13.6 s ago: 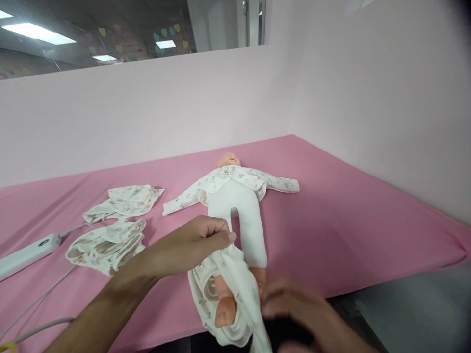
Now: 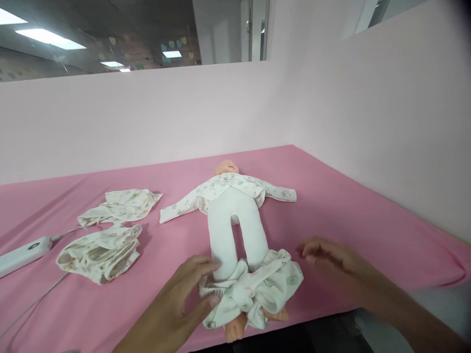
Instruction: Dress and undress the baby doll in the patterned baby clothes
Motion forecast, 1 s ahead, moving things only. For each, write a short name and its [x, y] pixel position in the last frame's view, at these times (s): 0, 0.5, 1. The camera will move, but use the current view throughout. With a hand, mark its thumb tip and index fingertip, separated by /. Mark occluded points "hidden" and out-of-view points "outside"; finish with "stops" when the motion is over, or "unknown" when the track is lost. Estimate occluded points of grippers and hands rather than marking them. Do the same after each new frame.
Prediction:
patterned baby pants: [252, 291] [251, 295] [247, 265]
left hand: [215, 294]/[222, 272] [211, 279]/[212, 288] [204, 230]/[201, 245]
right hand: [302, 257]/[295, 258] [280, 283]/[272, 276] [259, 210]/[263, 217]

